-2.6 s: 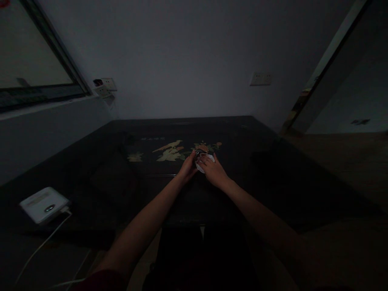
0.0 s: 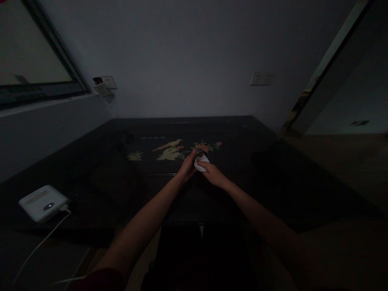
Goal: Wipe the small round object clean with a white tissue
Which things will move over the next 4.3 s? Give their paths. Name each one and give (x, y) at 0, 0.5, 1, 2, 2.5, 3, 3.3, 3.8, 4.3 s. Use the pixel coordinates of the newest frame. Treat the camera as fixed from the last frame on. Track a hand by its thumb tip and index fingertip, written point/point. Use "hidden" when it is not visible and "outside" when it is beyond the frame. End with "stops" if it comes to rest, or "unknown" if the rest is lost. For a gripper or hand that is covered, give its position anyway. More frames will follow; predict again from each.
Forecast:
white tissue: (202, 162) (200, 162) (205, 163) (201, 159) (203, 162) (205, 162) (203, 162) (202, 159) (208, 155)
right hand: (200, 171)/(192, 165) (198, 171)/(194, 169) (206, 170)/(194, 163) (197, 166)/(193, 160) (203, 171)/(194, 166) (206, 170)/(195, 163) (204, 171)/(192, 165) (200, 166)/(195, 164) (211, 165)/(199, 159)

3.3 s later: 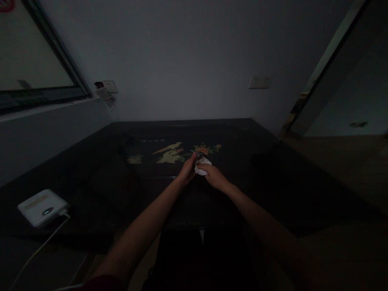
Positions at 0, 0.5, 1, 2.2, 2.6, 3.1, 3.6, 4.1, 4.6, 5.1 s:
white tissue: (203, 165) (202, 161) (208, 157) (206, 157) (206, 160) (203, 165) (203, 166) (201, 164) stops
right hand: (204, 174)/(192, 168) (200, 169)/(195, 167) (211, 168)/(199, 162) (210, 165)/(201, 159) (210, 169)/(197, 162) (205, 174)/(195, 164) (203, 170)/(195, 163) (206, 170)/(195, 164) (200, 170)/(193, 167) (204, 171)/(194, 165)

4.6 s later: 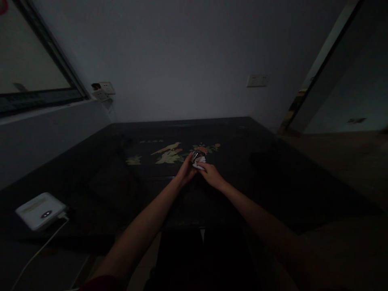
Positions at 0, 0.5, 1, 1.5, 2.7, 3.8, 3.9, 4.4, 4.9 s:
left hand: (193, 153)/(200, 154) (191, 153)/(199, 154) (191, 152)/(197, 154) (200, 159)/(199, 155) (197, 164)/(197, 155) (196, 163)/(197, 154) (197, 163)/(196, 154) (193, 152)/(199, 152) (191, 152)/(200, 152)
right hand: (199, 169)/(192, 167) (203, 171)/(193, 165) (207, 168)/(196, 166) (205, 169)/(194, 166) (210, 160)/(201, 157) (210, 164)/(200, 161) (208, 165)/(198, 161) (204, 166)/(195, 163) (198, 173)/(193, 162)

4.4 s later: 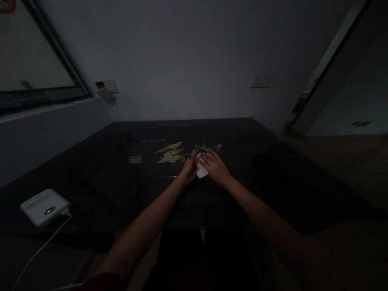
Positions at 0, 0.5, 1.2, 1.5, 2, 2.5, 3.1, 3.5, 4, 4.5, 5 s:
right hand: (205, 166)/(197, 163) (200, 173)/(195, 162) (198, 175)/(191, 168) (200, 174)/(193, 163) (199, 174)/(194, 164) (198, 166)/(195, 169) (200, 173)/(194, 164) (197, 172)/(195, 164) (192, 172)/(191, 165) (202, 171)/(192, 166) (201, 169)/(195, 164)

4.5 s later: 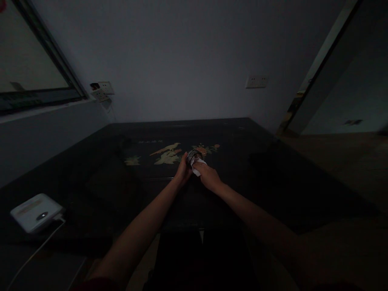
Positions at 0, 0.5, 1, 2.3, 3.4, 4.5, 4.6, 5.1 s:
right hand: (200, 172)/(190, 167) (199, 170)/(193, 165) (194, 173)/(189, 165) (194, 175)/(190, 164) (199, 172)/(191, 163) (191, 175)/(187, 166) (193, 175)/(189, 165) (197, 175)/(190, 164)

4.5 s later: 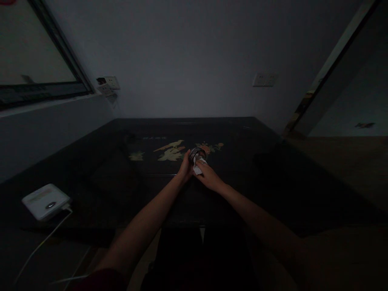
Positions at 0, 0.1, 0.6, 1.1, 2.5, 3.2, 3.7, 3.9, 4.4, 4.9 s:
right hand: (194, 173)/(191, 164) (196, 173)/(192, 163) (200, 173)/(194, 161) (192, 174)/(191, 160) (194, 177)/(192, 163) (197, 175)/(193, 164) (203, 169)/(195, 160) (204, 170)/(195, 161) (194, 176)/(191, 164) (193, 173)/(192, 163)

